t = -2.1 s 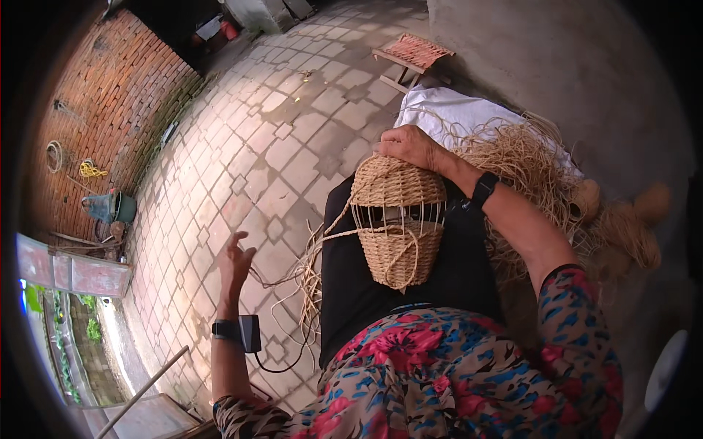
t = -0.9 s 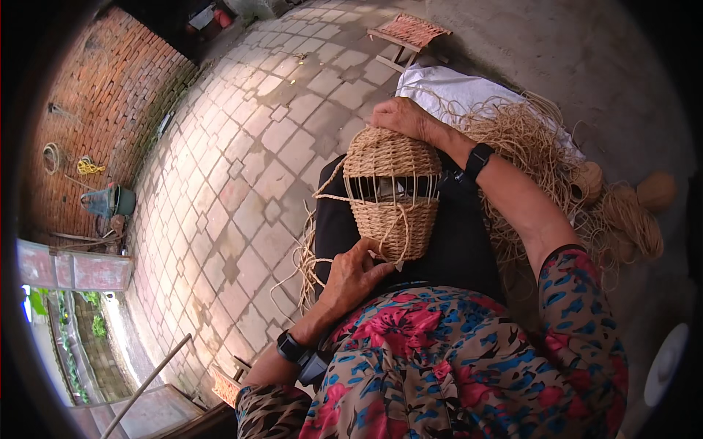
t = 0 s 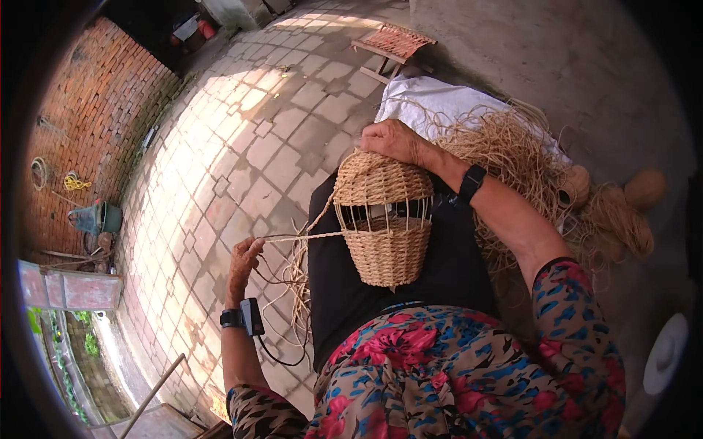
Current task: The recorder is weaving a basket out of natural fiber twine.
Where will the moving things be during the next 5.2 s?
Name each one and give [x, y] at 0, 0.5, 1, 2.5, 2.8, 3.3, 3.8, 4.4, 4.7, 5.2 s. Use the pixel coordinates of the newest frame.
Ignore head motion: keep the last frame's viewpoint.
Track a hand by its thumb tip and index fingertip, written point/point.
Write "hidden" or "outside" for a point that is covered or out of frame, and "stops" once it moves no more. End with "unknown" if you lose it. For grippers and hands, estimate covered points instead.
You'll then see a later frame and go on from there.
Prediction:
woven twine basket: [383, 216] [385, 217] [389, 209] [399, 208] [396, 206] [392, 212] [393, 213] [395, 207] [385, 214] [381, 218]
strand of tan twine: [302, 236] [289, 235] [297, 235] [381, 237] [382, 233] [378, 268] [365, 315] [394, 295] [373, 306] [299, 223]
left hand: [261, 239]/[260, 253] [236, 234]/[236, 247] [232, 259]/[237, 254] [363, 225]/[359, 208] [363, 222]/[354, 202] [338, 234]/[331, 224] [309, 222]/[313, 228] [375, 216]/[372, 200] [338, 228]/[332, 203] [203, 216]/[208, 219]
right hand: [360, 146]/[366, 147] [361, 147]/[369, 150] [361, 136]/[375, 141] [364, 133]/[381, 137] [365, 131]/[383, 135] [376, 134]/[389, 145] [385, 138]/[394, 147] [367, 137]/[376, 141] [360, 144]/[366, 147] [357, 147]/[367, 150]

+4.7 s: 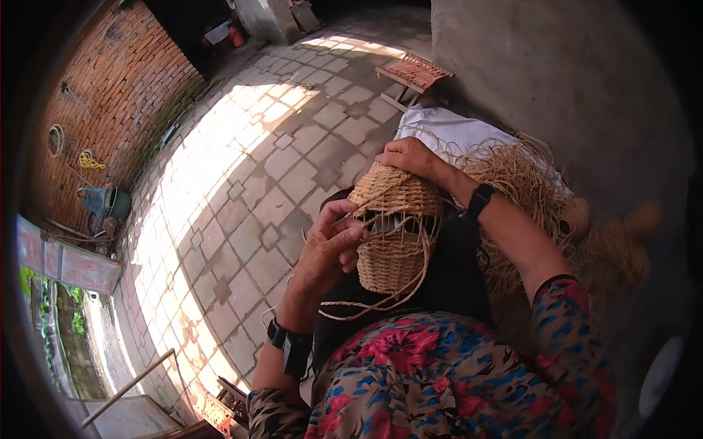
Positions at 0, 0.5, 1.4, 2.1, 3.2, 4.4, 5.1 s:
woven twine basket: [397, 227] [393, 231] [398, 233] [391, 233] [403, 228] [407, 228] [411, 228]
strand of tan twine: [382, 303] [315, 227] [304, 241] [345, 238] [330, 250] [319, 257] [389, 245]
left hand: [359, 226]/[354, 205] [225, 206]/[229, 211] [226, 237]/[221, 245] [333, 237]/[330, 248] [292, 265]/[297, 264] [277, 263]/[277, 255] [380, 231]/[378, 223]
right hand: [381, 160]/[385, 164] [377, 163]/[386, 168] [389, 167]/[391, 171] [373, 167]/[378, 169] [396, 156]/[405, 166] [411, 152]/[413, 164] [412, 154]/[412, 165]

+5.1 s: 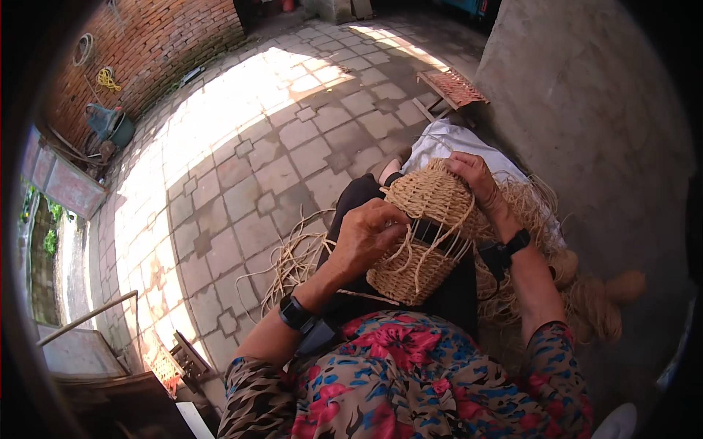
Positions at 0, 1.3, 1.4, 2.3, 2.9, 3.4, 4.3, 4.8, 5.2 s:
woven twine basket: [426, 232] [420, 231] [414, 225] [403, 232] [402, 234] [392, 231] [418, 220] stops
strand of tan twine: [406, 241] [408, 260] [415, 263] [407, 265] [382, 231] [332, 216] [429, 227] [424, 223] [442, 222]
left hand: [402, 226]/[402, 218] [384, 222]/[380, 210] [393, 223]/[392, 211] [385, 225]/[383, 207] [351, 223]/[343, 214] [281, 196]/[282, 184] [417, 221]/[421, 214] [411, 217]/[417, 210] [408, 215]/[414, 209]
right hand: [449, 163]/[445, 173] [424, 159]/[430, 169] [418, 153]/[421, 164] [402, 165]/[401, 174] [409, 168]/[406, 174] [398, 166]/[394, 169] [444, 226]/[445, 218] [431, 232]/[433, 224] [472, 191]/[473, 193]

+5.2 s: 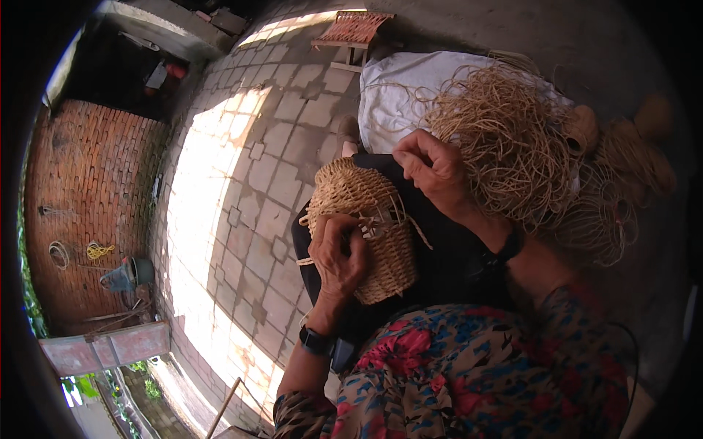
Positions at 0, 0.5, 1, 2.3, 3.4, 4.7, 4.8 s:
strand of tan twine: [387, 216] [369, 228] [363, 230] [371, 220] [361, 221] [356, 229] [322, 238]
left hand: [352, 229]/[351, 222] [349, 226]/[349, 221] [347, 225]/[344, 218] [359, 238]/[358, 232] [333, 245]/[326, 252] [323, 255]/[322, 251] [287, 264]/[286, 264]
right hand: [395, 161]/[400, 158] [383, 230]/[390, 223] [380, 228]/[380, 224] [384, 211]/[384, 203] [377, 216]/[375, 209] [402, 178]/[395, 190] [400, 179]/[395, 188]

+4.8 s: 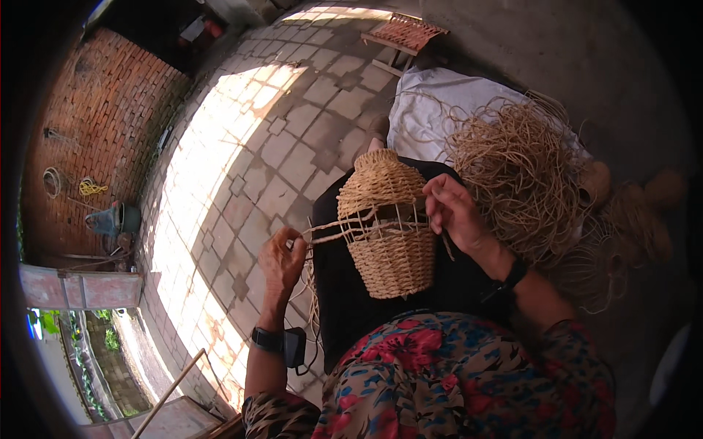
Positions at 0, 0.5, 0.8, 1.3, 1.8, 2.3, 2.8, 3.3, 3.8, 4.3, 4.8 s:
woven twine basket: [386, 224] [383, 225] [383, 224] [380, 222] [380, 223] [379, 224] [377, 224] [363, 229] [377, 223] [381, 223] [391, 220]
strand of tan twine: [341, 225] [358, 235] [348, 241] [364, 232] [361, 231] [362, 232] [357, 235] [326, 245] [313, 243] [345, 241] [362, 231]
left hand: [293, 244]/[292, 244] [344, 249]/[339, 241] [334, 247]/[332, 255] [364, 242]/[352, 240] [362, 240]/[349, 236] [357, 241]/[349, 242] [347, 240]/[341, 249] [318, 250]/[317, 255] [365, 231]/[355, 236] [337, 234]/[335, 230] [350, 235]/[348, 237]
right hand: [437, 185]/[427, 193] [409, 212]/[411, 197] [410, 205]/[412, 190] [411, 204]/[413, 190] [409, 204]/[411, 191] [409, 203]/[410, 192] [431, 233]/[431, 213] [428, 241]/[430, 223] [413, 217]/[402, 211] [406, 207]/[410, 195] [415, 206]/[418, 194]

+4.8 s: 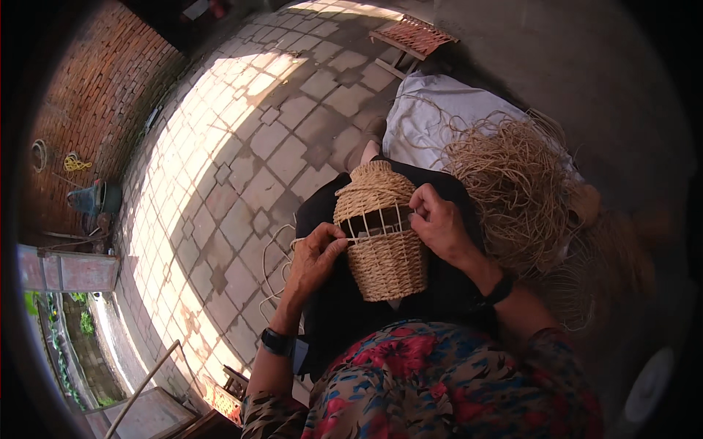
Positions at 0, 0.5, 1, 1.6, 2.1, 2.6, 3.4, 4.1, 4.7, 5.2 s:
woven twine basket: [381, 229] [360, 235] [370, 232] stops
strand of tan twine: [351, 239] [320, 225] [333, 228] hidden hidden hidden hidden hidden hidden hidden
long strand of tan twine: hidden hidden [504, 178] [471, 167] [364, 173] [325, 235] [334, 255] [284, 278] [316, 275] [313, 276]
left hand: [339, 243]/[336, 244] [309, 223]/[305, 224] [319, 225]/[317, 219] [470, 187]/[466, 204] [109, 261]/[116, 264] [297, 265]/[293, 209] [259, 289]/[267, 282] [252, 309]/[249, 300] [315, 283]/[314, 276] [308, 290]/[307, 281]
right hand: [409, 218]/[413, 205] [510, 183]/[519, 181] [501, 172]/[500, 183] [485, 222]/[470, 200] [576, 131]/[575, 131] [337, 198]/[353, 192] [427, 225]/[421, 221] [425, 235]/[425, 236] [403, 203]/[405, 197] [404, 202]/[406, 196]

